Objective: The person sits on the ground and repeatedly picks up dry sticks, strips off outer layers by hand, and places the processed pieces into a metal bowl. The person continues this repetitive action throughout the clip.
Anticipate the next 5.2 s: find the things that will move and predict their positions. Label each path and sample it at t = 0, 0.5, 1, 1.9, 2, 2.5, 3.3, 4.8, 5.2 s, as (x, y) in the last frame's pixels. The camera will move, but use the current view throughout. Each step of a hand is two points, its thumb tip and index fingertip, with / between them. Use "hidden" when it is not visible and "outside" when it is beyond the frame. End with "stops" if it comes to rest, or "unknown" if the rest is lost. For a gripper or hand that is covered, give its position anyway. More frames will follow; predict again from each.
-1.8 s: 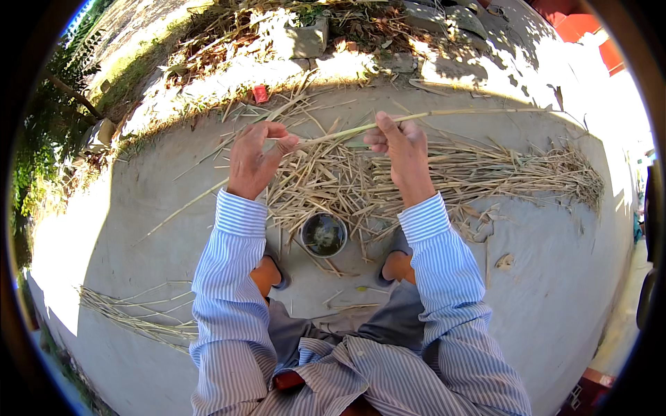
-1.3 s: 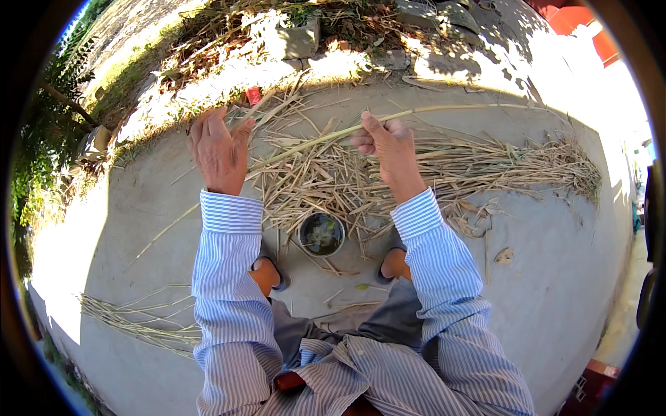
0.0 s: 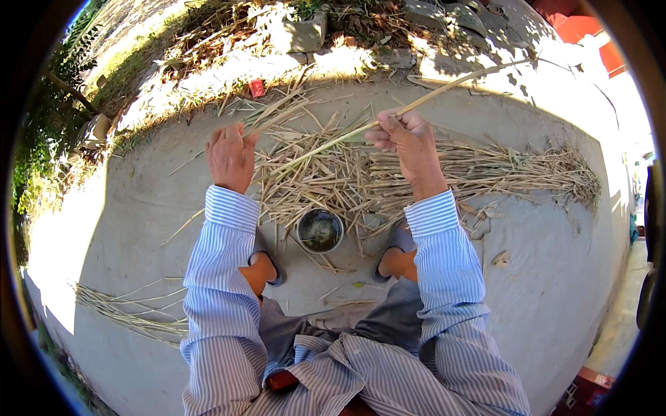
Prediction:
long dry reed stalk: (338, 140) (338, 126) (329, 126) (313, 134) (313, 138) (314, 138) (330, 121) (318, 137) (314, 132)
left hand: (260, 132)/(249, 131) (276, 157)/(270, 148) (296, 141)/(290, 137) (261, 126)/(252, 126) (299, 136)/(297, 136) (268, 136)/(263, 135) (288, 144)/(285, 139) (241, 148)/(233, 147) (288, 137)/(288, 140)
right hand: (378, 114)/(375, 118) (378, 108)/(373, 115) (386, 103)/(378, 106) (363, 113)/(356, 114) (337, 126)/(333, 124) (333, 131)/(328, 126) (369, 109)/(362, 108) (375, 105)/(371, 108) (351, 111)/(349, 112)

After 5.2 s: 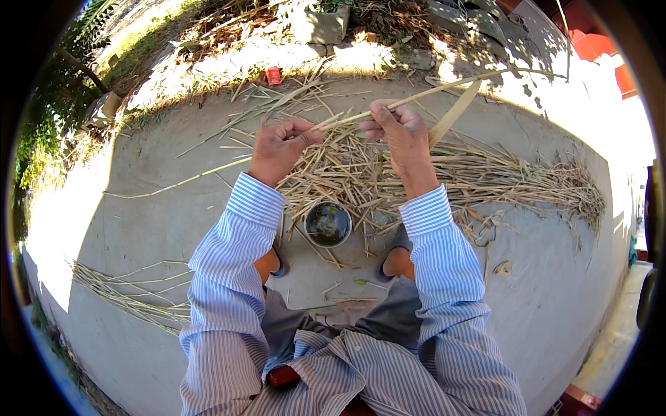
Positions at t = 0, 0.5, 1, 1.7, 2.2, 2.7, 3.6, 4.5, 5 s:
long dry reed stalk: (338, 123) (340, 124) (319, 132) (332, 139) (319, 139) (310, 143) (294, 116) (288, 180) (210, 204)
left hand: (311, 125)/(309, 128) (319, 129)/(308, 124) (300, 142)/(293, 133) (262, 109)/(255, 108) (267, 112)/(262, 118) (311, 146)/(302, 142) (254, 98)/(251, 100) (328, 157)/(319, 155) (304, 165)/(292, 159)
right hand: (378, 106)/(375, 107) (365, 112)/(360, 113) (390, 103)/(383, 109) (394, 103)/(391, 110) (389, 103)/(385, 104) (386, 106)/(382, 111) (394, 109)/(391, 119) (359, 132)/(364, 129) (371, 139)/(373, 125)

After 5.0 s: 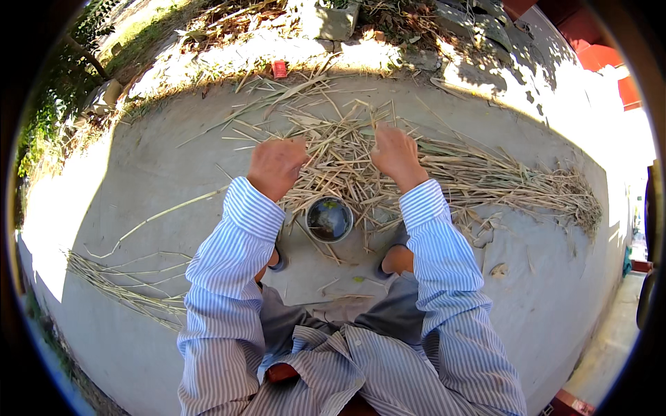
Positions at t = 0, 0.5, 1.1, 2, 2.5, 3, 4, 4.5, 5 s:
long dry reed stalk: (213, 193) (133, 227) (150, 315) hidden hidden hidden hidden hidden hidden
long dry reed stalk: hidden hidden hidden hidden hidden (469, 173) (478, 178) (501, 174) (486, 157)
left hand: (310, 159)/(298, 152) (258, 192)/(259, 191) (212, 333)/(209, 337) (319, 129)/(309, 111) (355, 158)/(351, 157) (357, 177)/(350, 172) (390, 200)/(385, 176) (360, 186)/(360, 179) (273, 164)/(271, 161)
right hand: (377, 138)/(380, 124) (370, 130)/(378, 110) (377, 143)/(381, 122) (424, 224)/(422, 225) (446, 184)/(450, 180) (460, 167)/(458, 167) (430, 178)/(427, 181) (481, 166)/(473, 167) (529, 152)/(520, 154)

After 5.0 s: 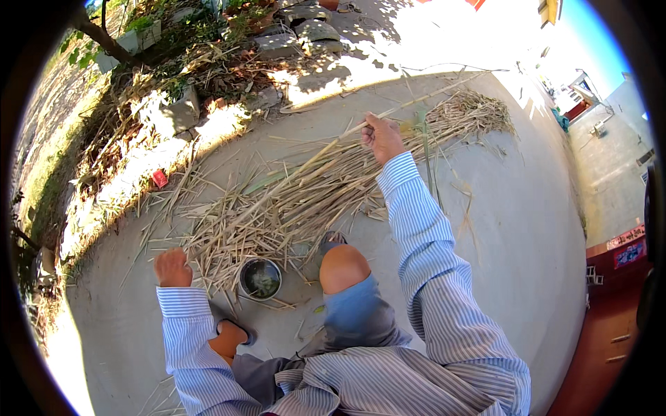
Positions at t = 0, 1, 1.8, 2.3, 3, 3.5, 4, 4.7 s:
long dry reed stalk: (328, 149) (217, 197) (183, 225) (204, 215) (238, 209) (247, 174) (247, 183) (213, 190)
left hand: (185, 261)/(182, 260) (196, 227)/(188, 223) (197, 220)/(188, 217) (144, 265)/(140, 268) (194, 245)/(186, 241) (202, 230)/(191, 230) (161, 263)/(156, 265) (176, 225)/(168, 221)
right hand: (366, 115)/(361, 122) (270, 142)/(272, 150) (294, 130)/(297, 135) (330, 113)/(333, 120) (325, 118)/(329, 127) (285, 134)/(287, 143) (313, 127)/(309, 133) (295, 129)/(293, 134)

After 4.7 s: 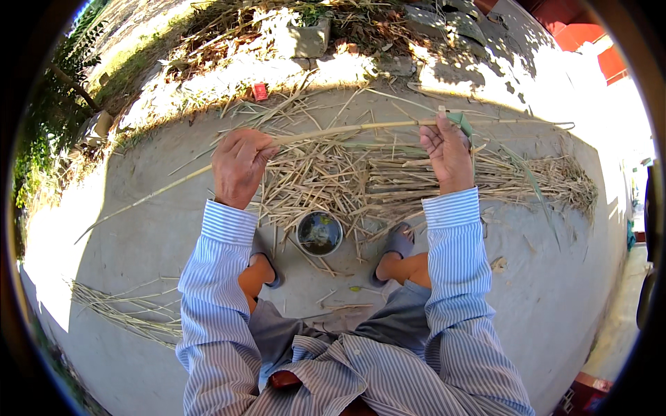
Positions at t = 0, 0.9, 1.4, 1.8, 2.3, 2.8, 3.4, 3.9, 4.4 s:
long dry reed stalk: (333, 131) (333, 140) (325, 132) (358, 129) (359, 140) (372, 140) (376, 147) (366, 152) (367, 174)
left hand: (273, 148)/(267, 140) (256, 142)/(248, 147) (264, 151)/(248, 142) (283, 150)/(277, 145) (252, 168)/(247, 165) (272, 169)/(273, 164) (212, 188)/(210, 184) (194, 190)/(194, 188) (202, 187)/(200, 184)
right hand: (443, 116)/(437, 120) (439, 120)/(435, 128) (438, 115)/(434, 122) (411, 113)/(403, 120) (431, 115)/(420, 119) (445, 118)/(430, 118) (502, 131)/(468, 126) (500, 150)/(485, 139) (511, 173)/(497, 174)

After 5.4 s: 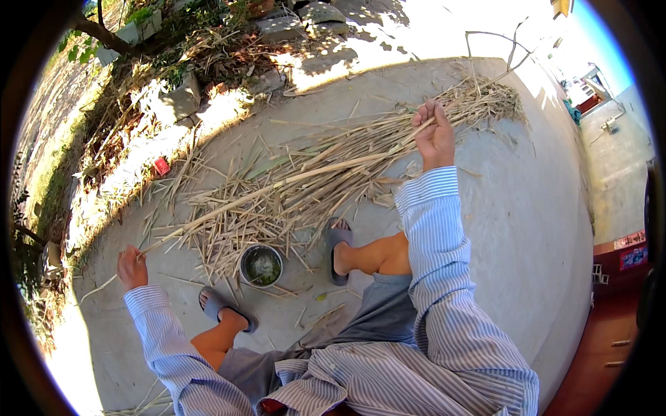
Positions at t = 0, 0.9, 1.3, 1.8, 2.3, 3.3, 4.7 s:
long dry reed stalk: (312, 173) (239, 167) (243, 154) (246, 168) (246, 155) (264, 158) (256, 160)
left hand: (140, 258)/(135, 256) (187, 203)/(182, 201) (219, 217)/(210, 216) (264, 278)/(264, 272) (212, 195)/(196, 193) (197, 208)/(193, 204) (153, 201)/(153, 204)
right hand: (440, 106)/(434, 104) (318, 131)/(308, 118) (283, 128)/(276, 128) (292, 135)/(285, 135) (283, 128)/(281, 131) (302, 122)/(301, 125) (302, 123)/(298, 118)

